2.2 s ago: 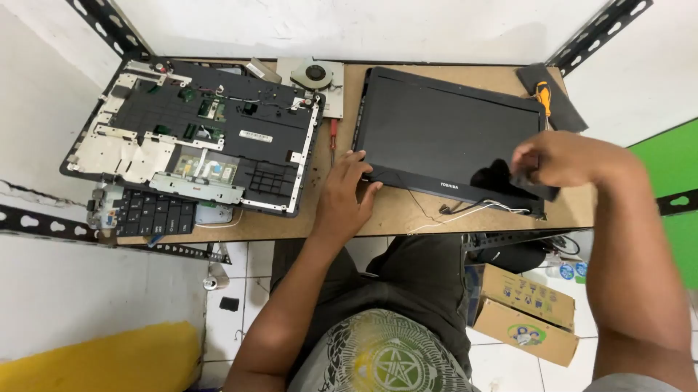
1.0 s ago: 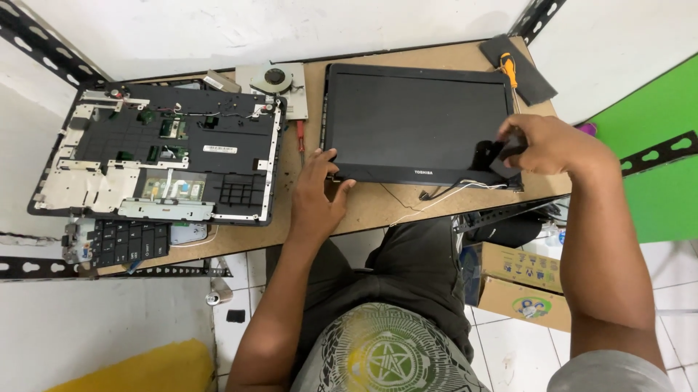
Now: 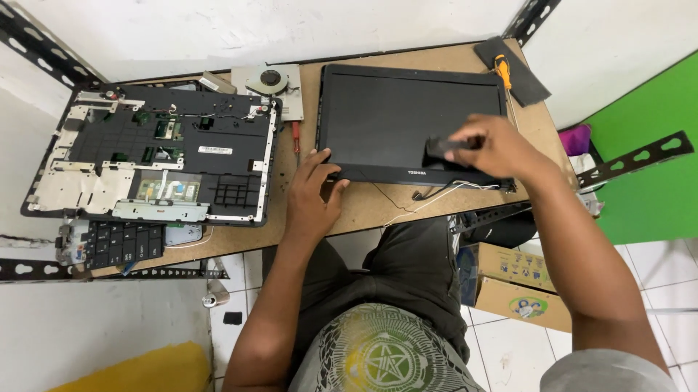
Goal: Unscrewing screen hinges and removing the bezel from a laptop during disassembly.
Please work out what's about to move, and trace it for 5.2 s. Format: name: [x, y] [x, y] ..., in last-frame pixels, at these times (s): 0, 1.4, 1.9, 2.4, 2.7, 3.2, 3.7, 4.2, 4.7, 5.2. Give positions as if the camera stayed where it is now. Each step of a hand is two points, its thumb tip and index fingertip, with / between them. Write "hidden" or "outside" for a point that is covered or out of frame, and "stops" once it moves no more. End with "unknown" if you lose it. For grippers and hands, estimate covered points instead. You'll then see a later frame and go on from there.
dark gray cleaning cloth: [449, 147] [526, 96] [520, 93] [515, 99] [421, 163] [420, 80] [410, 83] [358, 85] [495, 53] [315, 130]
right hand: [448, 162]/[447, 148] [521, 104]/[526, 101] [514, 105]/[523, 101] [520, 111]/[518, 106] [432, 175]/[426, 170] [423, 93]/[425, 69] [412, 91]/[410, 81] [362, 92]/[359, 84] [503, 82]/[518, 72] [338, 124]/[321, 126]

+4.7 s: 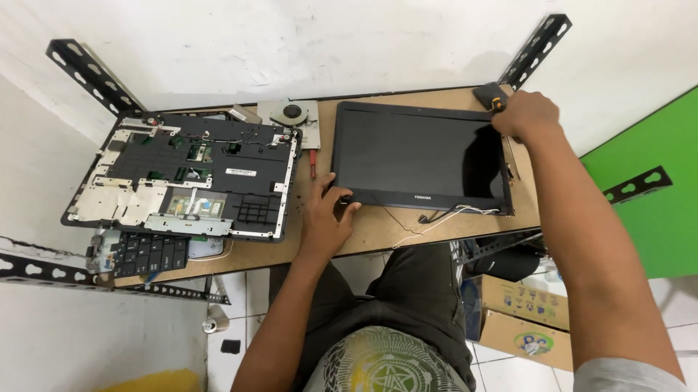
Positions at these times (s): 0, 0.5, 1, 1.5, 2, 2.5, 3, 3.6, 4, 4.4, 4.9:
dark gray cleaning cloth: [493, 98] [332, 158] [339, 124] [357, 152] [378, 184] [395, 189] [437, 187] [418, 179] [422, 177] [401, 189] [435, 183]
left hand: [358, 202]/[350, 195] [358, 200]/[348, 195] [358, 199]/[348, 194] [357, 200]/[349, 193] [359, 199]/[351, 192] [361, 200]/[351, 194] [361, 201]/[351, 196] [351, 153]/[358, 148] [349, 150]/[356, 147] [342, 147]/[350, 148] [342, 151]/[349, 152]
right hand: [501, 123]/[514, 114] [353, 154]/[338, 155] [358, 132]/[343, 124] [452, 124]/[465, 116] [399, 184]/[382, 182] [402, 202]/[401, 190] [443, 195]/[443, 190] [422, 188]/[424, 176] [425, 184]/[426, 175] [403, 193]/[404, 187] [433, 190]/[439, 184]

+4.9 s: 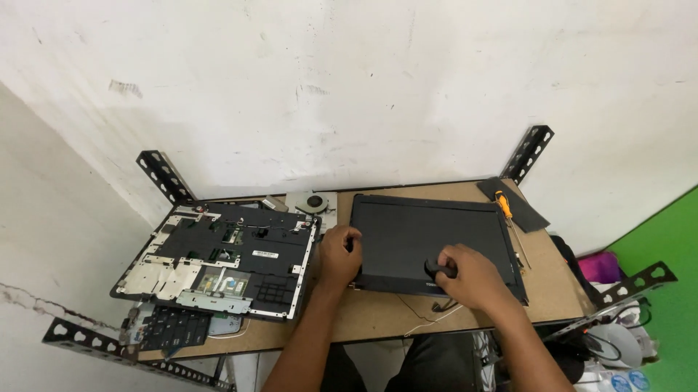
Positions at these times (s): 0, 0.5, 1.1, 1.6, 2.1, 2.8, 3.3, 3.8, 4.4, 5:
dark gray cleaning cloth: [438, 269] [425, 281] [454, 275] [425, 279] [472, 268] [473, 257] [495, 237] [498, 237] [514, 209] [465, 277]
right hand: [437, 276]/[443, 270] [426, 284]/[423, 279] [455, 282]/[454, 274] [427, 284]/[423, 276] [475, 273]/[472, 266] [470, 261]/[467, 252] [489, 240]/[492, 231] [497, 243]/[498, 236] [516, 214]/[517, 209] [472, 287]/[469, 277]

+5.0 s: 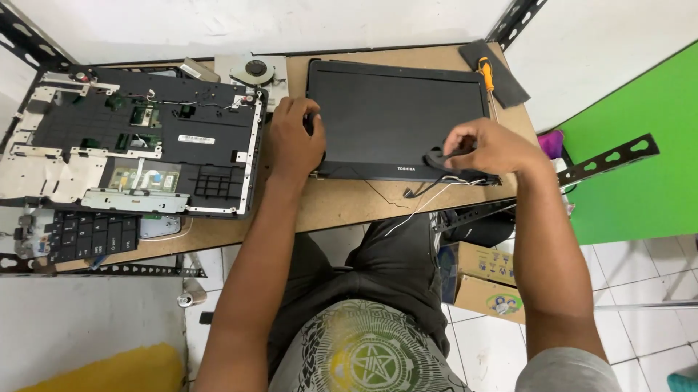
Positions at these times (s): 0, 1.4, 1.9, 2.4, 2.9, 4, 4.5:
dark gray cleaning cloth: [441, 159] [481, 145] [495, 122] [480, 111] [478, 151] [387, 155] [363, 160]
right hand: [448, 168]/[445, 158] [486, 152]/[484, 142] [494, 127]/[497, 116] [480, 123]/[482, 112] [496, 158]/[488, 150] [389, 156]/[387, 147] [369, 175]/[371, 165]

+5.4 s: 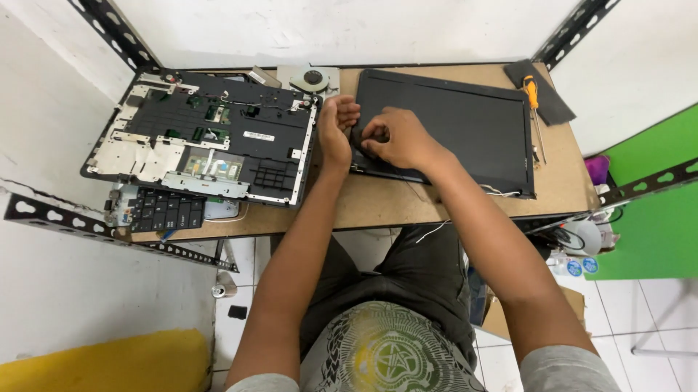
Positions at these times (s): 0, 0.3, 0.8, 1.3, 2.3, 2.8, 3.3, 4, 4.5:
dark gray cleaning cloth: [366, 140] [372, 141] [391, 122] [407, 152] [400, 68] [396, 52] [375, 65] [462, 80] [522, 70]
left hand: [330, 101]/[351, 97] [325, 99]/[348, 95] [333, 100]/[358, 101] [355, 100]/[362, 111] [359, 110]/[362, 107] [359, 113]/[364, 111] [358, 114]/[363, 111] [361, 117]/[365, 113] [364, 116]/[369, 114]
right hand: [364, 143]/[364, 137] [372, 144]/[372, 131] [393, 125]/[391, 115] [409, 160]/[402, 149] [397, 75]/[402, 69] [399, 62]/[398, 63] [378, 76]/[374, 71] [461, 87]/[463, 83] [530, 95]/[524, 88]

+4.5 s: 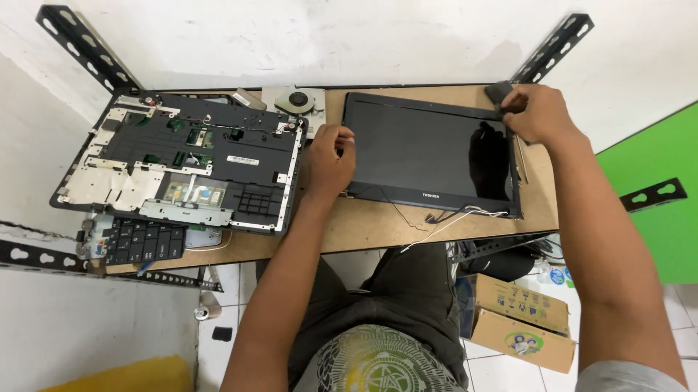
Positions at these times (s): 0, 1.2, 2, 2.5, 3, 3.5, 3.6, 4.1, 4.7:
dark gray cleaning cloth: [502, 94] [484, 86] [505, 90] stops
Toshiba laptop screen with black bezel: [430, 154] [430, 154] [430, 154] [430, 154] [438, 152] [452, 147] [453, 148] [452, 155] [451, 159]
orange-handled screwdriver: hidden hidden [520, 114] [530, 114] [545, 109] [594, 102] [599, 102] [621, 113] [630, 123]
left hand: [349, 140]/[354, 139] [347, 138]/[351, 133] [349, 146]/[348, 136] [348, 139]/[346, 132] [345, 133]/[343, 136] [332, 134]/[336, 140] [327, 134]/[336, 141] [328, 134]/[340, 144] [333, 133]/[343, 142]
right hand: [510, 117]/[504, 110] [469, 90]/[471, 95] [516, 137]/[516, 128] [510, 133]/[512, 134] [518, 121]/[522, 126] [556, 112]/[557, 111] [561, 113]/[561, 109] [567, 122]/[569, 118] [562, 130]/[567, 124]

